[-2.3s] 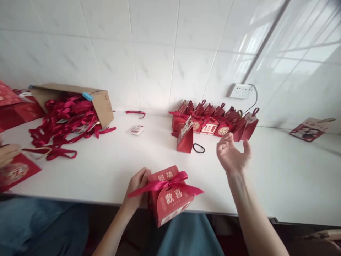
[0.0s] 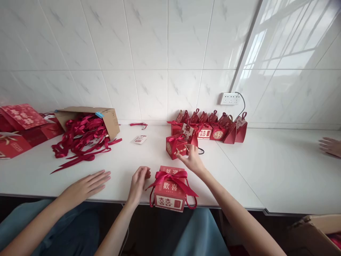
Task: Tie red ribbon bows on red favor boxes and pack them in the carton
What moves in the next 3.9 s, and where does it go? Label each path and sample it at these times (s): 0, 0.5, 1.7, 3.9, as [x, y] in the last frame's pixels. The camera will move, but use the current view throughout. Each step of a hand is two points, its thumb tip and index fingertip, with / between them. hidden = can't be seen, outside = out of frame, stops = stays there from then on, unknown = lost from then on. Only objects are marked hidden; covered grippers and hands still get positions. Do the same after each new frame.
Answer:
red favor box with bow and gold emblem: [176, 146] [175, 149] [297, 152] hidden
right hand: [177, 154]/[184, 148] [175, 156]/[181, 147] [213, 143]/[219, 140] [226, 180]/[230, 180]

